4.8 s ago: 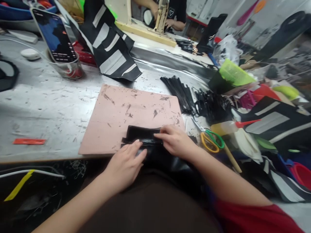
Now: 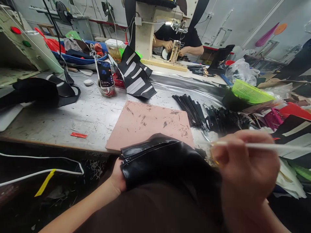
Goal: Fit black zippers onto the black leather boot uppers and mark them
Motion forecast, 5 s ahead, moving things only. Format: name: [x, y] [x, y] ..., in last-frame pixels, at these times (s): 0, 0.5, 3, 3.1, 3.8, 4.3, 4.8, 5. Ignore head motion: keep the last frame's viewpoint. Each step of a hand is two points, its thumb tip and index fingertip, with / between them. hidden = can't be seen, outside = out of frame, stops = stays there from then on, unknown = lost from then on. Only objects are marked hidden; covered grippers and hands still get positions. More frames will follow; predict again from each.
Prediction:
black leather boot upper: [163, 162] [150, 161] [150, 156] stops
white marking pen: [260, 146] [164, 148] [170, 149] [172, 153] [167, 155] stops
left hand: [136, 153]/[143, 153] [127, 152]/[136, 147] [134, 164]/[139, 166] [134, 164]/[139, 165] [136, 164]/[142, 165] stops
right hand: [224, 138]/[222, 142] [154, 145]/[150, 149] [158, 150]/[156, 154] [159, 152]/[156, 156] [155, 155]/[152, 160] stops

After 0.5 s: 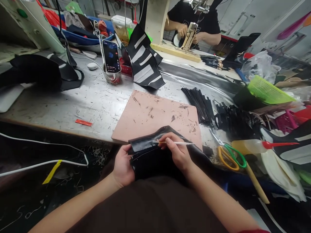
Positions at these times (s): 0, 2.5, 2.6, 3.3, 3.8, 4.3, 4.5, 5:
white marking pen: [176, 143] [181, 145] [185, 148] [179, 151] [179, 151] [179, 151] [180, 151] [177, 156]
left hand: [134, 143]/[143, 139] [141, 156]/[147, 159] [141, 156]/[147, 158] [143, 156]/[150, 158] [143, 157]/[149, 158] [143, 157]/[150, 158] [143, 156]/[151, 157] [143, 157]/[152, 157]
right hand: [166, 139]/[160, 143] [169, 145]/[166, 148] [170, 147]/[166, 151] [165, 150]/[162, 154] [164, 150]/[162, 153] [165, 150]/[162, 155] [165, 151]/[163, 156] [160, 153]/[157, 155]

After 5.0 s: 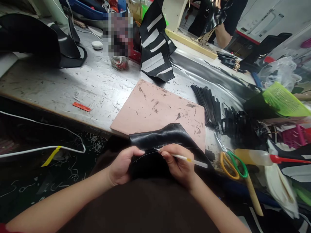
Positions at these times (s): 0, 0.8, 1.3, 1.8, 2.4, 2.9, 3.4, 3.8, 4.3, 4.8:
black leather boot upper: [158, 149] [159, 148] [159, 148] [159, 148] [159, 149] [169, 150] [172, 149] [169, 150] stops
white marking pen: [183, 158] [182, 156] [188, 153] [185, 153] [190, 152] [276, 172] [232, 160] [223, 177] [222, 179] [222, 182]
left hand: [143, 153]/[153, 155] [143, 152]/[153, 155] [144, 151]/[154, 154] [144, 152]/[155, 153] [144, 149]/[156, 152] [138, 136]/[153, 142] [133, 128]/[156, 137] [131, 133]/[154, 143] [131, 134]/[153, 144] [133, 132]/[154, 143]
right hand: [164, 153]/[159, 154] [164, 153]/[161, 156] [171, 150]/[167, 154] [168, 149]/[165, 152] [173, 151]/[169, 155] [242, 149]/[234, 145] [218, 144]/[215, 139] [201, 166]/[200, 168] [202, 166]/[201, 171] [200, 172]/[200, 172]

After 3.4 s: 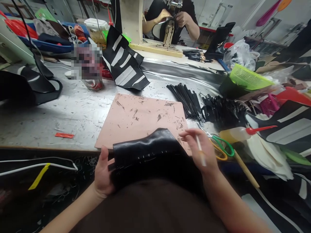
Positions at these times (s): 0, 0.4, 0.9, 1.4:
white marking pen: [200, 149] [188, 168] [189, 170] [187, 173]
left hand: [110, 145]/[134, 147] [109, 150]/[134, 153] [109, 151]/[134, 154] [110, 149]/[136, 153]
right hand: [187, 138]/[185, 134] [171, 163]/[170, 166] [173, 163]/[172, 167] [170, 169]/[168, 170]

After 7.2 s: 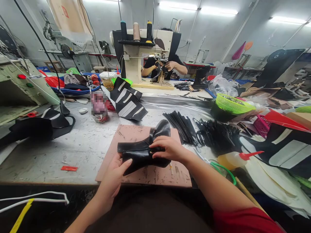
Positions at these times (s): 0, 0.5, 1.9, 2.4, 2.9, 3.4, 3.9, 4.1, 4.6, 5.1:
black leather boot upper: [145, 150] [145, 149] [147, 150] [160, 128] [195, 94] stops
black leather strap: [152, 139] [154, 140] [153, 153] [169, 133] hidden hidden hidden hidden hidden hidden
left hand: [134, 156]/[131, 146] [135, 156]/[131, 147] [129, 153]/[125, 148] [123, 148]/[122, 146] unknown
right hand: [152, 157]/[149, 150] [153, 154]/[152, 149] [174, 185]/[174, 180] [170, 111]/[173, 115] [172, 121]/[171, 118] [195, 153]/[191, 145] [195, 150]/[194, 147] [203, 131]/[201, 130] [203, 124]/[205, 123] [210, 138]/[210, 136]

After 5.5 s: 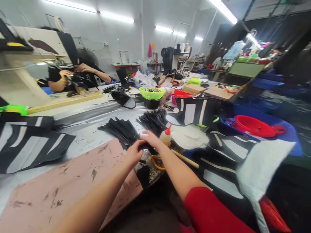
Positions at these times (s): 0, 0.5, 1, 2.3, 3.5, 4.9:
black zipper: [144, 146] [129, 135] [86, 207] [92, 219] [97, 220] outside
black zipper: [152, 150] [136, 144] [127, 150] [114, 169] stops
left hand: [142, 150]/[145, 142] [118, 151]/[121, 147] [84, 213]/[92, 209] outside outside unknown
right hand: [142, 136]/[141, 133] [138, 113]/[137, 104] [123, 150]/[119, 145] [86, 216]/[81, 219] outside/[87, 232] outside

